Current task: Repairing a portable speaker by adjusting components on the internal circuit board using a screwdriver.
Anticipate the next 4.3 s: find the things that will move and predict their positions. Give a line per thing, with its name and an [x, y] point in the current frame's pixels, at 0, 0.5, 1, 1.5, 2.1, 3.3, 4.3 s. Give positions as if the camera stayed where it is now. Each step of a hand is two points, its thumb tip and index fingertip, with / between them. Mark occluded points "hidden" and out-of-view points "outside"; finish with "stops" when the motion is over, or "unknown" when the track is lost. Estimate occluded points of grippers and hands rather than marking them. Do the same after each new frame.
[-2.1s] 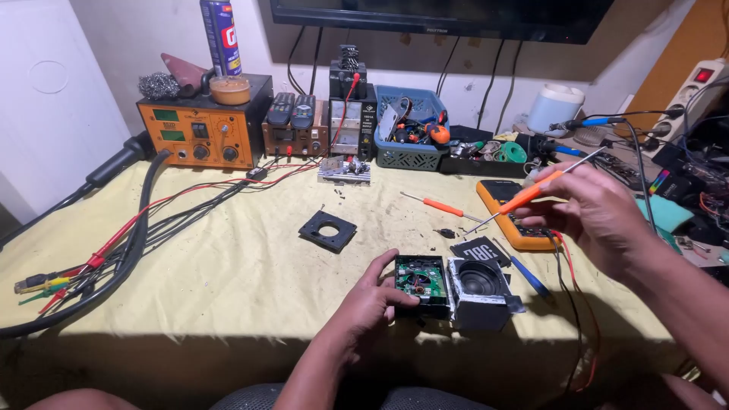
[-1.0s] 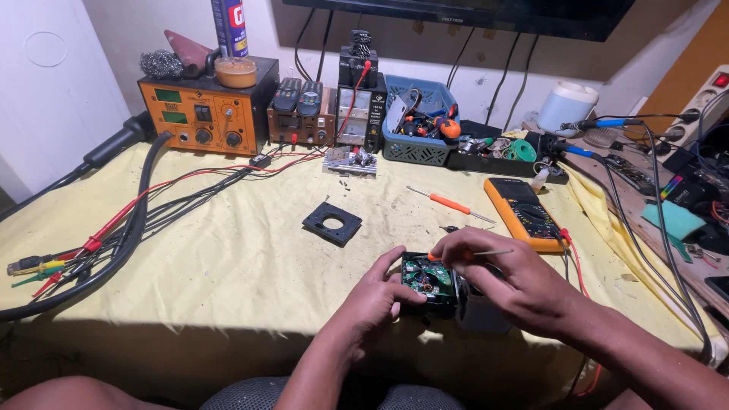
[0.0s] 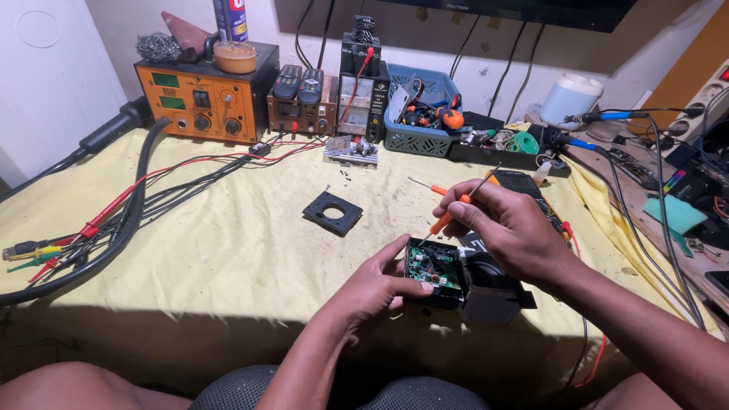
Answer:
orange double-ended screwdriver: [451, 213] [448, 208] [446, 205] [457, 215] [506, 242] [477, 206] [480, 200]
right hand: [452, 205]/[438, 206] [431, 217]/[423, 215] [429, 219]/[424, 220] [439, 224]/[432, 224] [465, 249]/[450, 237] [443, 221]/[441, 226] [447, 211]/[445, 219]

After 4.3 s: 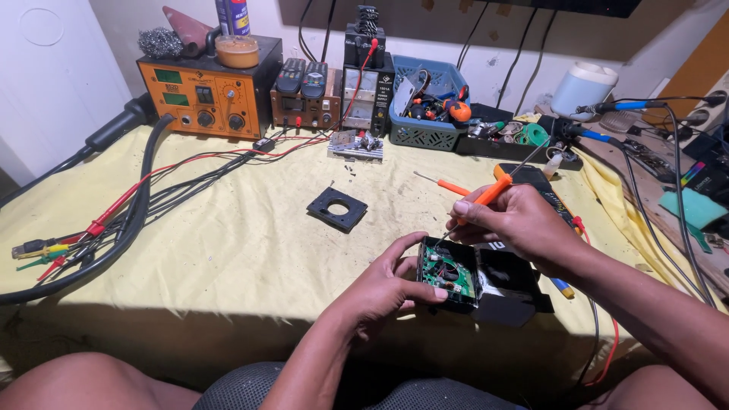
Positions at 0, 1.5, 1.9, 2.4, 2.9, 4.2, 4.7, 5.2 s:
orange double-ended screwdriver: [487, 196] [502, 215] [494, 213] [459, 185] [449, 182] [481, 184] [480, 190] [458, 182]
right hand: [453, 208]/[451, 216] [464, 227]/[452, 223] [460, 227]/[449, 228] [434, 206]/[437, 220] [429, 201]/[435, 219] [456, 201]/[449, 211] [456, 204]/[447, 214] [437, 196]/[438, 212]

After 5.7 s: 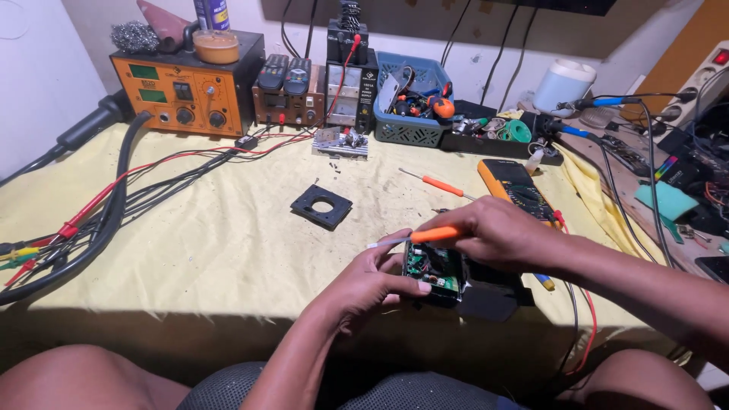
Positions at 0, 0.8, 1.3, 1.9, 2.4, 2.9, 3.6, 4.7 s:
orange double-ended screwdriver: [436, 235] [428, 240] [457, 220] [567, 176] [489, 241] [472, 253] [479, 210] [474, 199]
right hand: [440, 242]/[419, 235] [437, 250]/[422, 247] [458, 237]/[455, 239] [550, 180]/[532, 202] [460, 247]/[436, 233] [447, 258]/[428, 250] [445, 223]/[434, 233] [442, 205]/[439, 224]

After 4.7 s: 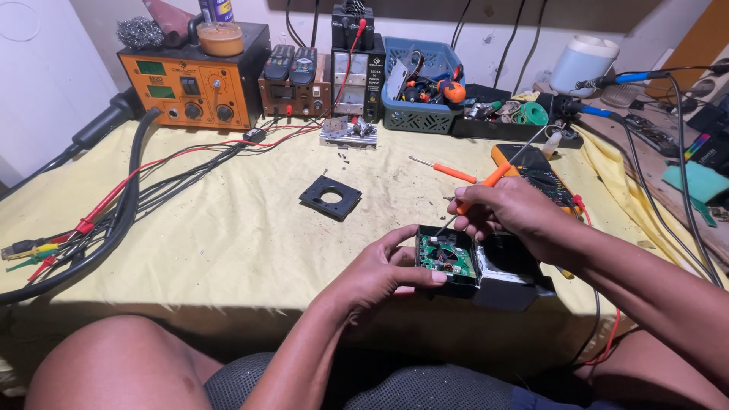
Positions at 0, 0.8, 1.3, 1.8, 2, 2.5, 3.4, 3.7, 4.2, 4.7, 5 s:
orange double-ended screwdriver: [486, 186] [485, 188] [497, 195] [498, 196] [495, 196] [498, 193] [525, 186] [528, 200] [523, 212] [516, 196] [520, 211]
right hand: [453, 193]/[450, 213] [451, 198]/[448, 216] [463, 196]/[458, 215] [467, 196]/[462, 214] [463, 197]/[458, 215] [469, 194]/[462, 212] [492, 193]/[472, 192] [500, 213]/[485, 218] [497, 227]/[482, 226] [492, 210]/[482, 217] [497, 231]/[476, 228]

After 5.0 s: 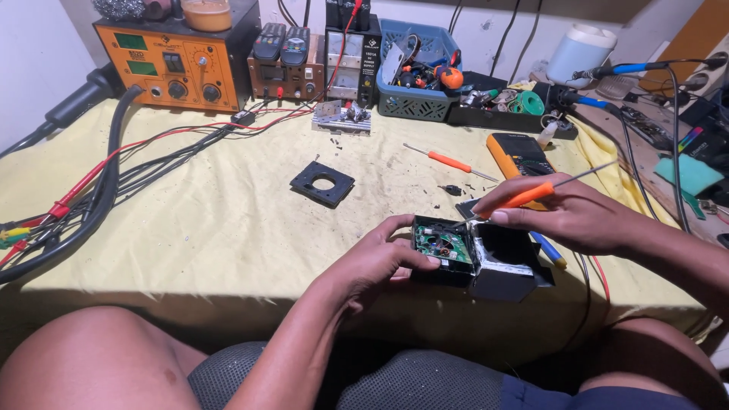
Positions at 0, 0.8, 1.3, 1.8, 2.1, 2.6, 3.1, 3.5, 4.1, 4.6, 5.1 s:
orange double-ended screwdriver: [519, 199] [521, 199] [517, 182] [510, 176] [507, 189] [486, 165] [482, 151] [523, 177] [525, 192] [520, 193] [514, 172]
right hand: [495, 219]/[474, 215] [497, 220]/[474, 214] [495, 201]/[478, 206] [487, 195]/[475, 207] [489, 213]/[469, 211] [464, 186]/[460, 205] [463, 169]/[456, 194] [500, 199]/[480, 204] [496, 207]/[482, 206] [491, 209]/[479, 213] [484, 186]/[478, 203]

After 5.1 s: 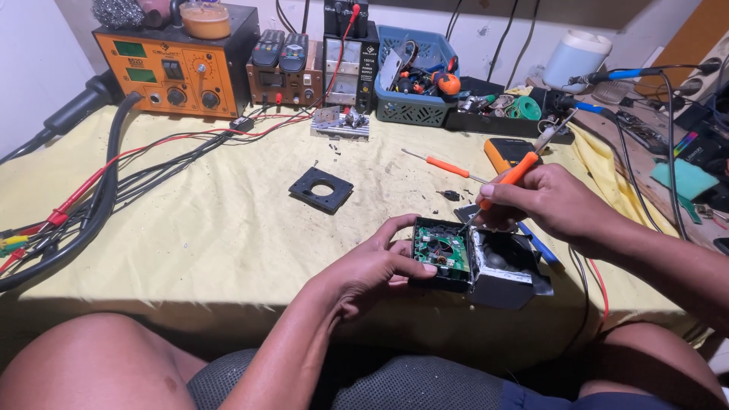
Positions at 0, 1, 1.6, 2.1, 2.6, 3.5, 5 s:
orange double-ended screwdriver: [510, 179] [518, 184] [511, 178] [467, 239] [469, 238] [444, 221] [498, 158]
opened black portable speaker with green circuit board: [464, 260] [465, 258] [464, 261] [453, 258] [453, 258] [439, 239] [455, 242]
left hand: [431, 275]/[425, 221] [435, 271]/[419, 219] [432, 276]/[422, 222] [436, 274]/[416, 223] [451, 289]/[420, 229] [424, 267]/[403, 203] [419, 245]/[406, 201]
right hand: [481, 192]/[476, 209] [485, 190]/[483, 212] [481, 179]/[481, 206] [464, 263]/[450, 259] [453, 259]/[438, 261] [438, 237]/[425, 239] [482, 179]/[469, 188]

